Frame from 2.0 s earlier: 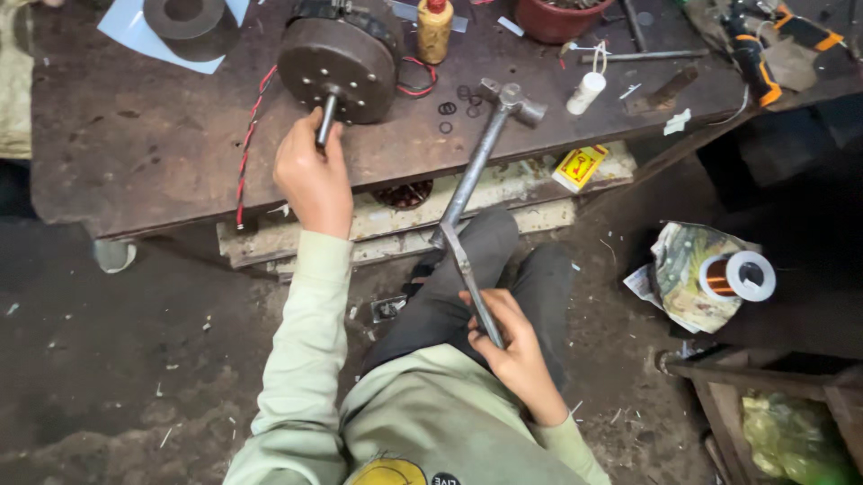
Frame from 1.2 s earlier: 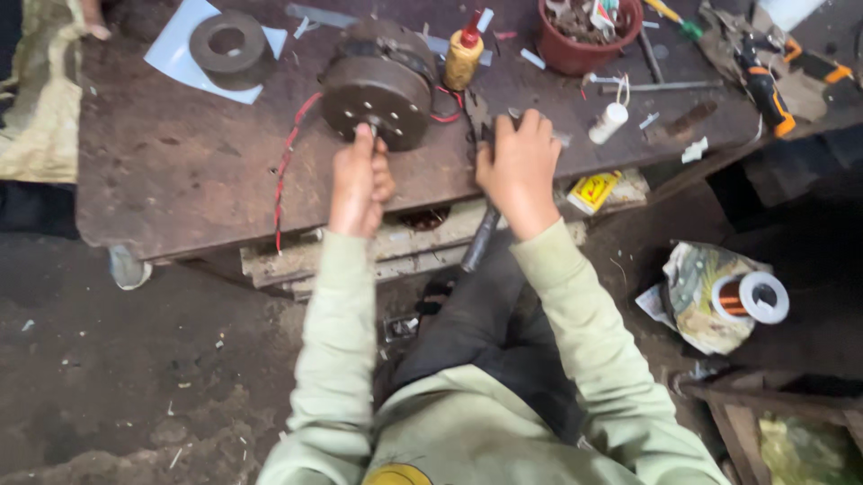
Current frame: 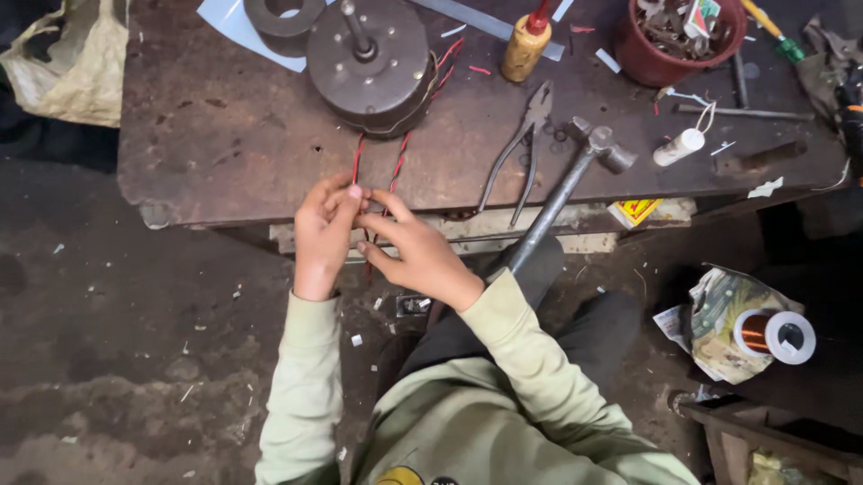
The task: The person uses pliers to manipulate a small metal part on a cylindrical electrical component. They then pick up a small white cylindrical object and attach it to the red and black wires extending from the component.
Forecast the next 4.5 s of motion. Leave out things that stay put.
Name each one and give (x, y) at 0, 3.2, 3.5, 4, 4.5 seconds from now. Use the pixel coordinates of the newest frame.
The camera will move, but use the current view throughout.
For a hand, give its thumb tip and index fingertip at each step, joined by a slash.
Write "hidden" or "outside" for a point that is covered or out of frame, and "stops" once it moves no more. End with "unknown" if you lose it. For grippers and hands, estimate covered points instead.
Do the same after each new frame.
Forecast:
cylindrical electric motor: (374, 65) (356, 55) (363, 59) (359, 54) (342, 36)
yellow oil bottle with red nozzle: (526, 46) (526, 46) (526, 46) (526, 46) (519, 20)
twisted red and black wire: (357, 168) (290, 221) stops
twisted red and black wire: (402, 155) (483, 194) (479, 201) (471, 198) (471, 198)
left hand: (354, 193)/(353, 177) outside/(293, 1) outside/(314, 3) outside outside
right hand: (369, 251)/(363, 227) (569, 343)/(568, 334) (557, 349)/(555, 331) (575, 116)/(618, 81) (491, 50)/(520, 13)

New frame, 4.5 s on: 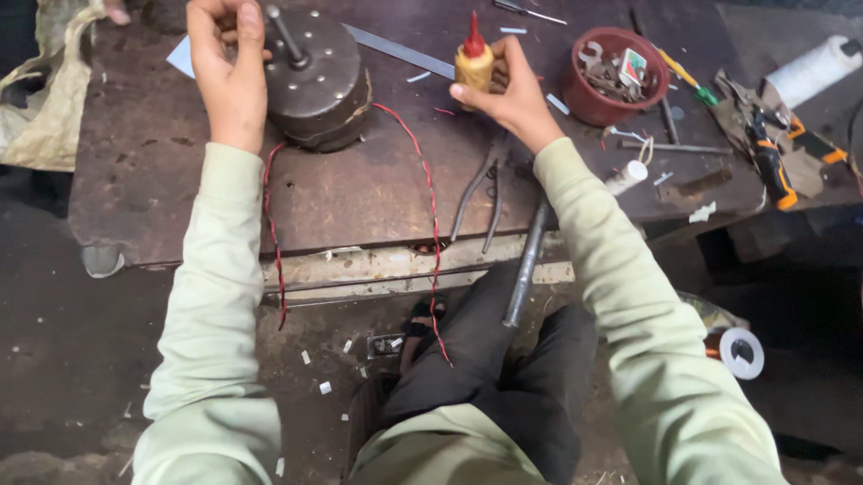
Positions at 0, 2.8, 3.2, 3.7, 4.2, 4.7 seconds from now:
cylindrical electric motor: (316, 81) (326, 90) (317, 82) (337, 98) (342, 99) (348, 103)
yellow oil bottle with red nozzle: (473, 67) hidden outside (452, 76) (451, 102) (450, 108)
left hand: (251, 11)/(240, 14) (273, 39)/(272, 39) (272, 37)/(270, 21) (305, 44)/(301, 27) (307, 36)/(304, 15) (317, 38)/(305, 15)

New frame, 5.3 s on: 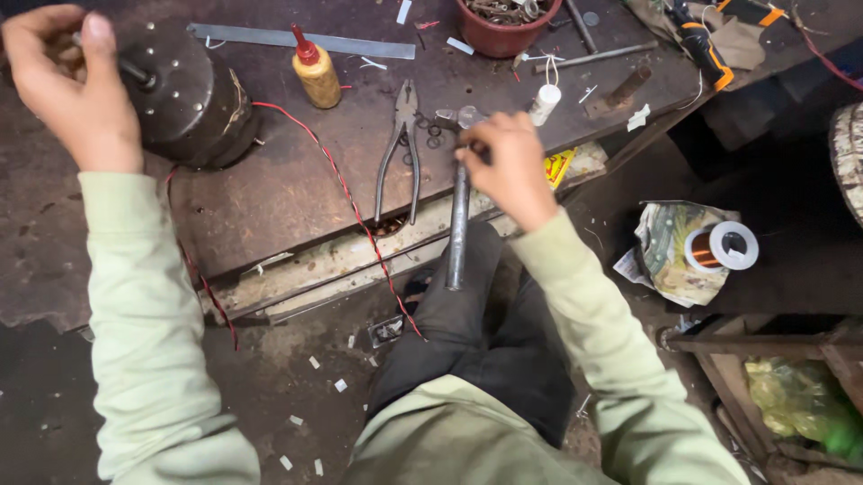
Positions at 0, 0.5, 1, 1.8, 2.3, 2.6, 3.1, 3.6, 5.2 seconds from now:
cylindrical electric motor: (186, 97) (191, 98) (189, 87) (181, 95) (169, 99) (174, 99) (184, 103) (160, 113) (189, 100)
small black ring washer: hidden hidden hidden (277, 63) (100, 16) (108, 27) (118, 41) hidden hidden
left hand: (99, 34)/(72, 23) (116, 30)/(85, 32) (109, 48)/(84, 28) (104, 51)/(86, 38) (87, 51)/(52, 16) (89, 40)/(74, 22) (104, 50)/(86, 37) (80, 115)/(69, 99) (144, 70)/(119, 65)
right hand: (464, 156)/(468, 141) (445, 172)/(440, 166) (452, 192)/(445, 182) (287, 66)/(287, 51) (106, 13)/(109, 14) (106, 21)/(108, 16) (120, 38)/(110, 17) (118, 56)/(93, 35) (315, 152)/(315, 129)

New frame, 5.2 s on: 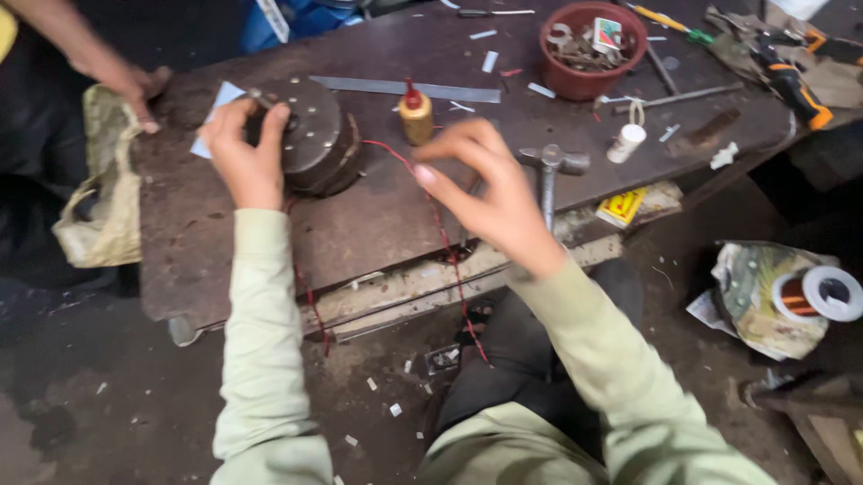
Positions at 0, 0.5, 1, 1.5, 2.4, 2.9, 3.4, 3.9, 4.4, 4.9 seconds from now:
cylindrical electric motor: (310, 135) (313, 147) (315, 159) stops
white cylindrical capacitor: (626, 143) (626, 143) (626, 143) (518, 233) (610, 154) (623, 131) (611, 135) stops
twisted red and black wire: (311, 296) (311, 296) (311, 296) (279, 257) (308, 256) (314, 226) (344, 252) (376, 280) (373, 267) (447, 311)
right hand: (425, 178)/(426, 159) (625, 272)/(615, 276) (638, 131)/(654, 119) (552, 203)/(545, 212) (632, 95)/(627, 99) (601, 121)/(619, 100) (599, 265)/(615, 251) (592, 275)/(593, 274) (460, 369)/(461, 367) (449, 378)/(449, 373)

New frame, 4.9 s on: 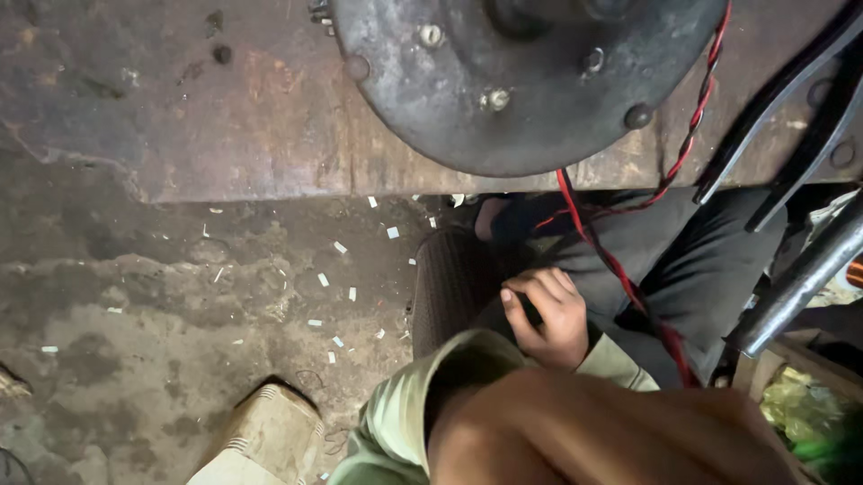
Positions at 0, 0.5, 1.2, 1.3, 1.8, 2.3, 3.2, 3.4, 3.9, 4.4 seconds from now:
white cylindrical capacitor: outside outside outside outside outside outside outside outside outside (589, 417)
twisted red and black wire: (620, 276) (570, 267) (521, 237) (520, 229) (556, 322) (586, 309) (535, 269) (540, 228) (569, 192) (541, 199)
left hand: (728, 444)/(707, 444) outside outside (607, 481)/(548, 467) outside outside (513, 399)/(503, 370) (476, 330)/(465, 309) (498, 318)/(494, 297) (524, 340)/(524, 344)
right hand: (506, 291)/(509, 286) (507, 295)/(510, 290) (509, 308)/(507, 292) (508, 316)/(509, 293) (505, 294)/(510, 289) (505, 291)/(508, 286) outside outside outside (568, 350)/(563, 338)

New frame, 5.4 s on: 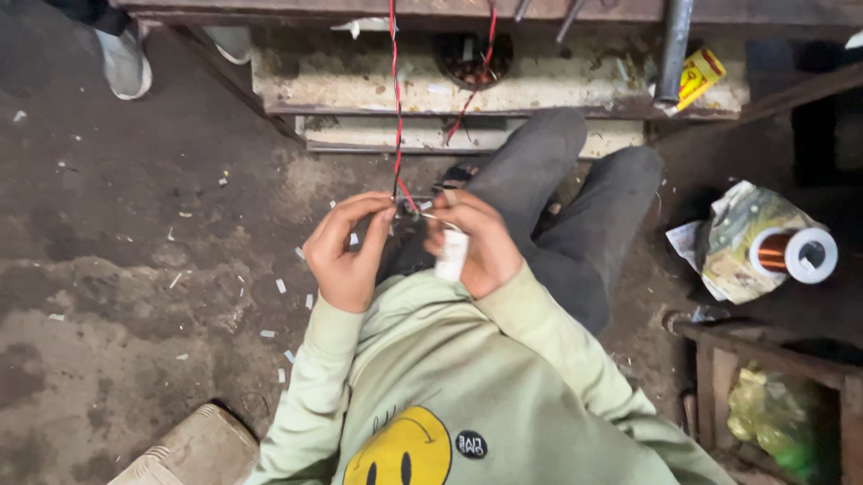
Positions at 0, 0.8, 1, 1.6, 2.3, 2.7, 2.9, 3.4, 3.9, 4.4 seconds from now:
white cylindrical capacitor: (452, 255) (451, 249) (453, 247) (443, 245) (434, 243) (435, 240) (436, 239) (431, 246) (430, 253) (426, 256)
twisted red and black wire: (398, 108) (402, 114) (409, 112) (413, 114) (412, 111) (415, 108) (410, 106) (390, 113) stops
left hand: (387, 211)/(382, 201) (398, 228)/(400, 215) (403, 231)/(406, 217) (389, 223)/(387, 214) (386, 222)/(393, 224) (386, 230)/(377, 211) (385, 217)/(381, 209) (375, 223)/(386, 233) (381, 227)/(374, 213) (376, 235)/(369, 226)
right hand: (443, 211)/(440, 200) (427, 213)/(427, 200) (428, 215)/(428, 201) (409, 216)/(401, 189) (406, 215)/(401, 188) (412, 197)/(396, 183) (410, 200)/(396, 182) (398, 230)/(380, 184) (409, 219)/(384, 174) (403, 225)/(379, 174)

